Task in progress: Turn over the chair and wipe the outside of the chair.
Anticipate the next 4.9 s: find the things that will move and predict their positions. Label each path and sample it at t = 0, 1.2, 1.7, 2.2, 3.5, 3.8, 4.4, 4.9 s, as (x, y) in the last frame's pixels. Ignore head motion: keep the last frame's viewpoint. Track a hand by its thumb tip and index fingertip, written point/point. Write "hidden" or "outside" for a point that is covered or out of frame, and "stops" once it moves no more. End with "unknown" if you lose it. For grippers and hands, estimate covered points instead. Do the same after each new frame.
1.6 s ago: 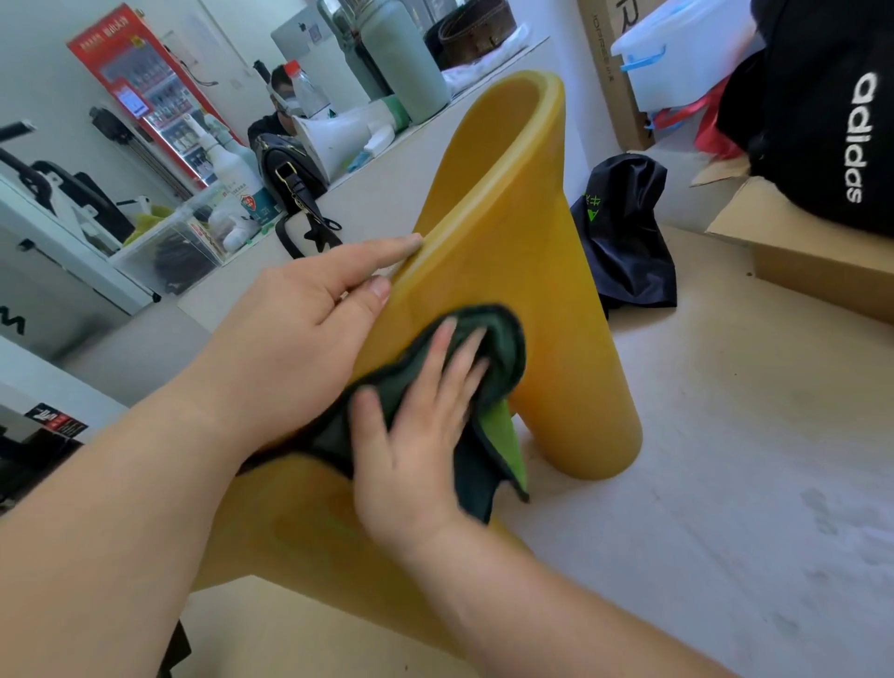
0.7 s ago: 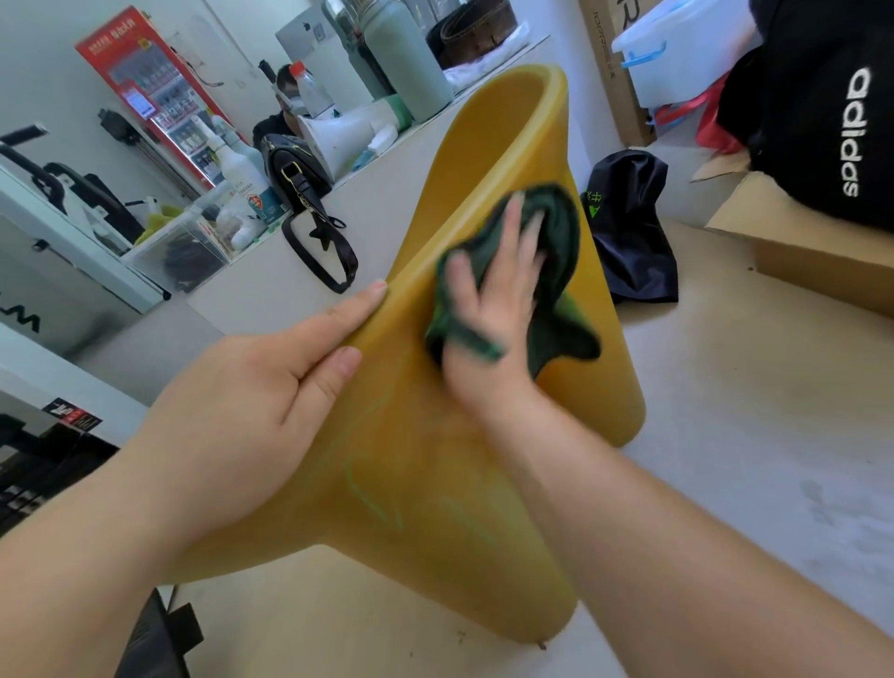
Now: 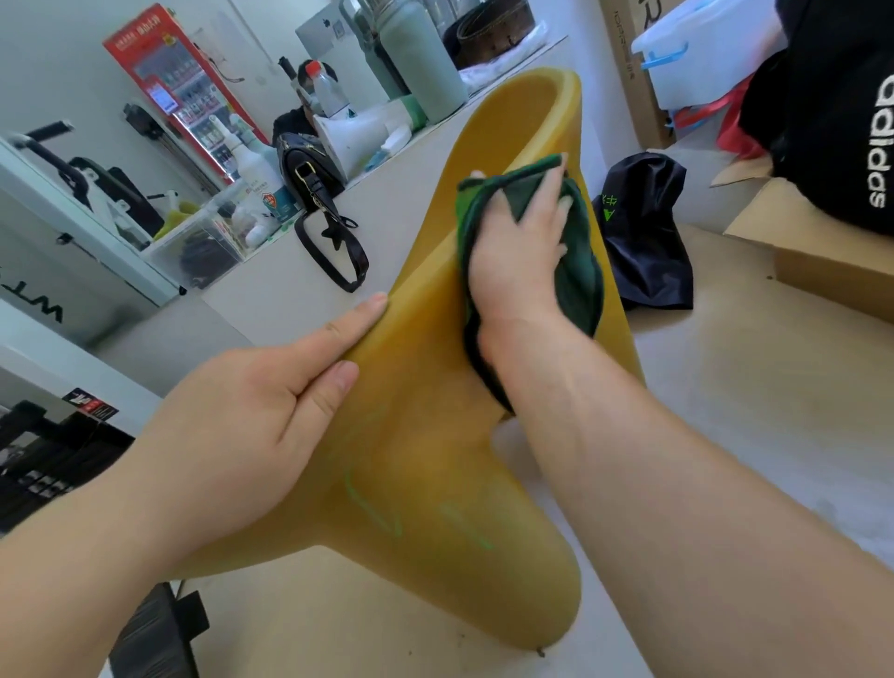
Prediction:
yellow plastic chair: (447, 356) (446, 347) (476, 346) (445, 374) (381, 406) (323, 358) (355, 418) (399, 439)
dark green rag: (538, 266) (457, 467) (469, 453) (517, 554) (514, 573) (439, 535) (519, 592) (465, 546)
left hand: (355, 359)/(386, 290) (338, 369)/(379, 295) (345, 364)/(384, 295) (340, 365)/(374, 292) (343, 382)/(389, 295) (324, 378)/(380, 296) (332, 375)/(379, 303) (340, 366)/(380, 301)
right hand: (488, 179)/(566, 155) (403, 445)/(463, 405) (433, 380)/(506, 359) (494, 503)/(501, 492) (515, 517)/(524, 490) (400, 490)/(472, 454) (494, 580)/(531, 526) (420, 496)/(470, 449)

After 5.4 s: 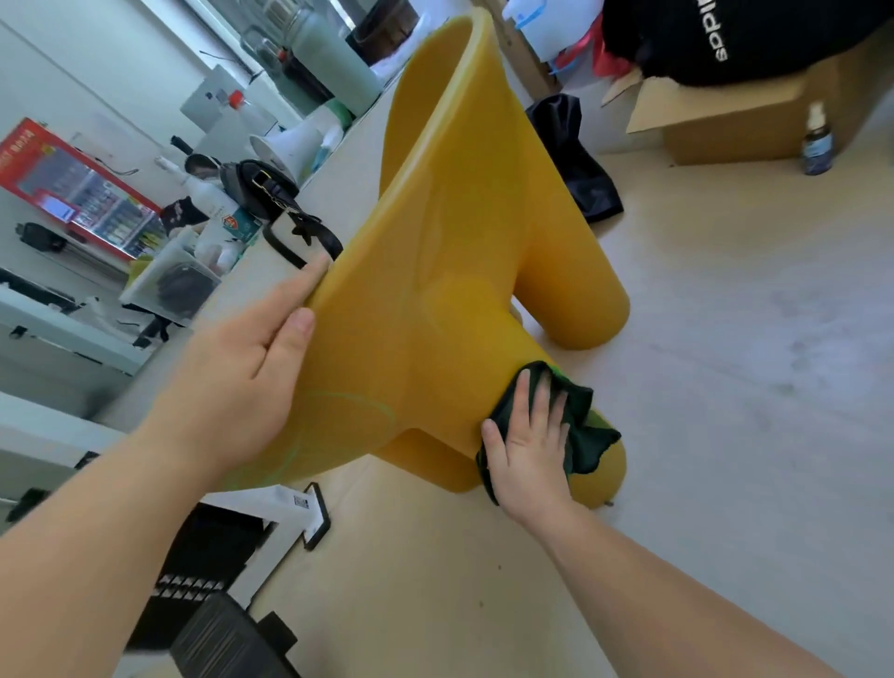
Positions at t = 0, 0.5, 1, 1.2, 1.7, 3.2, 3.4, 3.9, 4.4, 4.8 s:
yellow plastic chair: (440, 280) (422, 298) (410, 284) (389, 297) (399, 289) (398, 301) (408, 316) (426, 363) (473, 350) (420, 385)
dark green rag: (552, 426) (474, 259) (441, 322) (502, 183) (490, 231) (500, 340) (533, 334) (550, 301) (594, 343) (567, 390)
left hand: (309, 306)/(331, 247) (283, 328)/(309, 278) (289, 329)/(304, 283) (287, 331)/(298, 279) (286, 335)/(305, 280) (288, 355)/(313, 290) (337, 327)/(365, 261) (419, 184)/(435, 126) (482, 158)/(500, 90) (326, 382)/(367, 279)
right hand: (492, 416)/(534, 371) (400, 252)/(439, 180) (370, 310)/(406, 231) (442, 154)/(472, 105) (445, 203)/(446, 165) (438, 330)/(469, 270) (480, 310)/(505, 257) (473, 267)/(497, 198) (534, 318)/(548, 257) (486, 370)/(523, 298)

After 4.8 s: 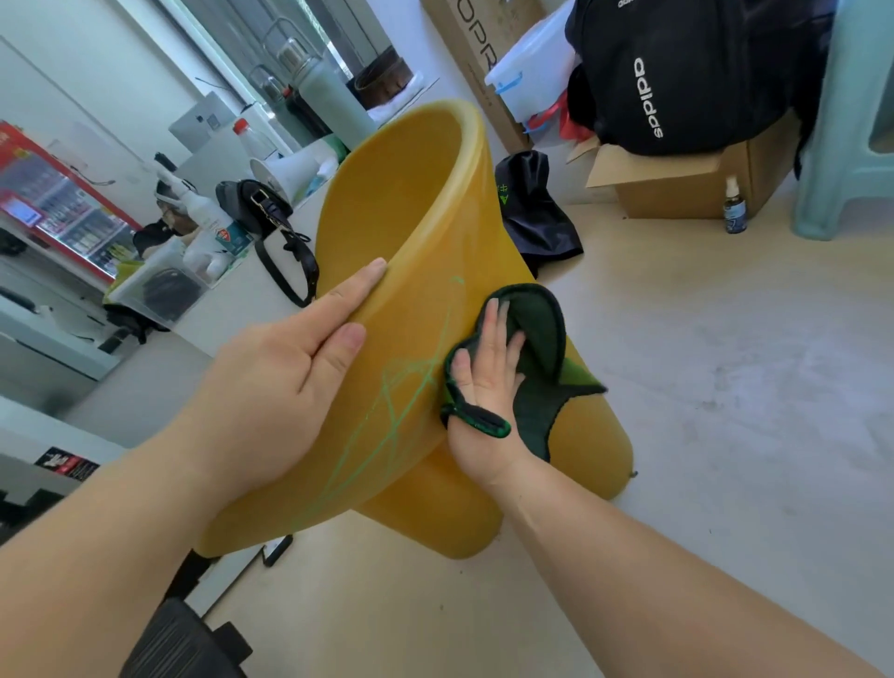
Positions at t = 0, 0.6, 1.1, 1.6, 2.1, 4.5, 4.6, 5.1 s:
yellow plastic chair: (419, 335) (414, 346) (458, 341) (445, 341) (430, 328) (468, 284) (461, 295) (420, 305)
dark green rag: (524, 366) (526, 312) (506, 405) (539, 346) (529, 234) (436, 468) (494, 396) (451, 441)
left hand: (353, 327)/(387, 259) (410, 263)/(428, 205) (443, 238)/(456, 182) (416, 270)/(449, 209) (412, 270)/(447, 208) (385, 304)/(424, 231) (390, 305)/(426, 236) (384, 307)/(419, 243)
right hand: (464, 345)/(493, 297) (482, 273)/(507, 239) (464, 388)/(472, 376) (485, 298)/(528, 267) (503, 207)/(498, 177) (458, 398)/(458, 397) (501, 344)/(516, 348) (480, 375)/(468, 379)

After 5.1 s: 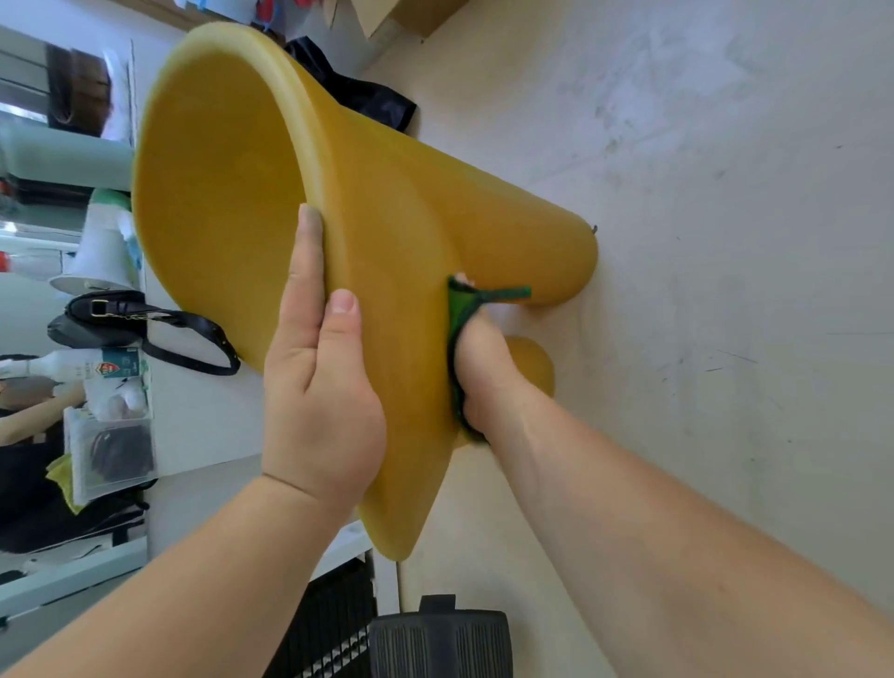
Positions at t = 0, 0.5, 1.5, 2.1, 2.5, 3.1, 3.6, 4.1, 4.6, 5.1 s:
yellow plastic chair: (356, 259) (322, 243) (424, 352) (427, 415) (482, 367) (486, 324) (465, 307) (474, 313) (483, 318) (453, 304)
dark green rag: (465, 343) (459, 410) (507, 437) (510, 488) (537, 305) (524, 244) (582, 390) (526, 441) (523, 303) (568, 340)
left hand: (330, 287)/(304, 205) (331, 297)/(306, 211) (335, 342)/(305, 267) (376, 489)/(365, 437) (443, 357)/(436, 304) (442, 358)/(415, 281) (430, 366)/(405, 292) (435, 359)/(399, 287) (443, 359)/(418, 293) (447, 350)/(407, 278)
right hand: (444, 275)/(434, 288) (442, 335)/(454, 320) (449, 459)/(475, 378) (469, 558)/(450, 462) (500, 291)/(491, 215) (485, 183)/(451, 113) (513, 423)/(506, 339) (503, 372)/(501, 319) (508, 200)/(480, 170) (507, 320)/(514, 236)

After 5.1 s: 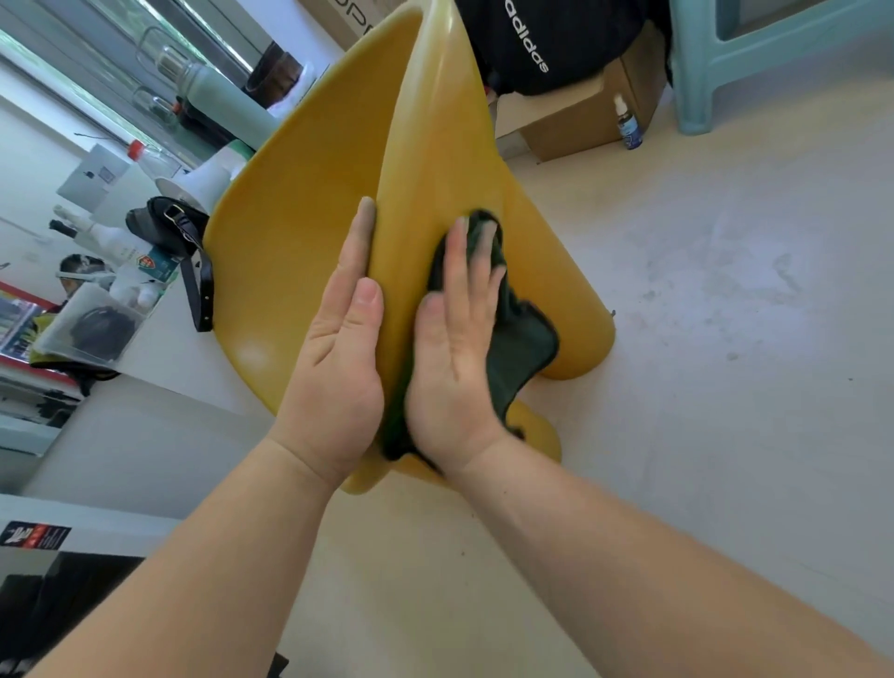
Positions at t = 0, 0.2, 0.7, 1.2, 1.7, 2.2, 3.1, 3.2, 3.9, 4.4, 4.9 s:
yellow plastic chair: (398, 245) (410, 244) (390, 254) (351, 269) (328, 305) (342, 297) (318, 321) (318, 316) (280, 315) (258, 262) (258, 262)
dark green rag: (482, 335) (488, 318) (500, 273) (564, 359) (602, 368) (607, 316) (499, 273) (489, 265) (395, 320) (392, 306) (352, 399)
left hand: (371, 276)/(373, 205) (394, 246)/(393, 175) (390, 241)/(395, 166) (495, 186)/(524, 124) (543, 28)/(522, 34) (408, 412)/(398, 366) (414, 436)/(390, 449) (414, 422)/(387, 426) (390, 380)/(369, 388) (341, 462)/(316, 464) (293, 469)/(298, 464)
right hand: (437, 288)/(473, 216) (498, 192)/(509, 159) (440, 215)/(469, 138) (532, 221)/(589, 125) (564, 268)/(623, 154) (580, 208)/(642, 113) (472, 266)/(487, 231) (462, 258)/(479, 225) (384, 272)/(392, 264) (359, 344)/(359, 331) (336, 442)/(335, 437)

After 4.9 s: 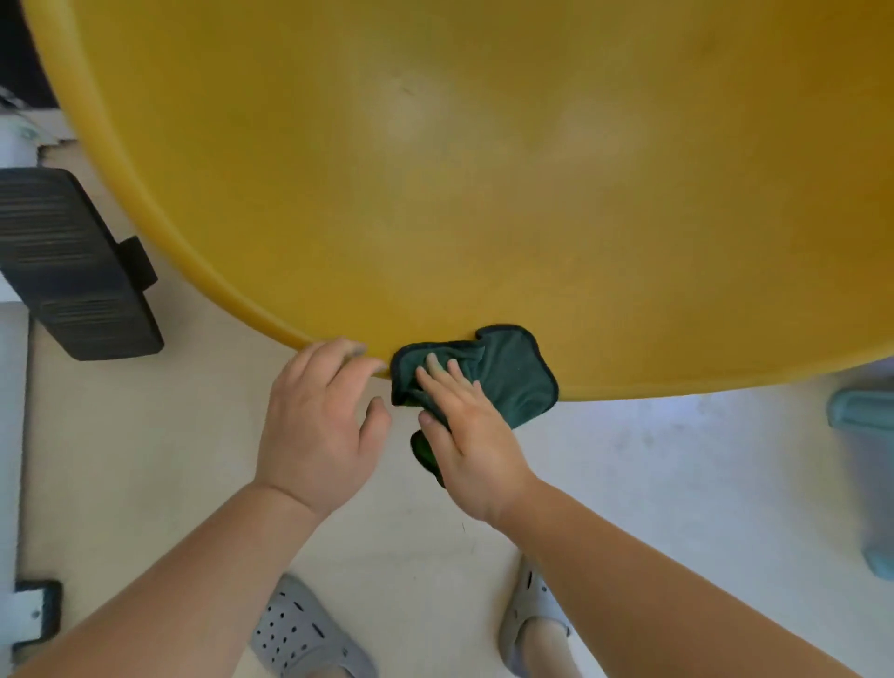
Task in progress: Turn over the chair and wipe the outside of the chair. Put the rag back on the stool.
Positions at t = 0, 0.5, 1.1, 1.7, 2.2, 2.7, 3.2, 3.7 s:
dark green rag: (478, 380) outside hidden hidden hidden hidden hidden outside
left hand: (374, 396)/(374, 369) outside/(504, 676) unknown
right hand: (427, 408)/(421, 364) outside/(462, 601) unknown

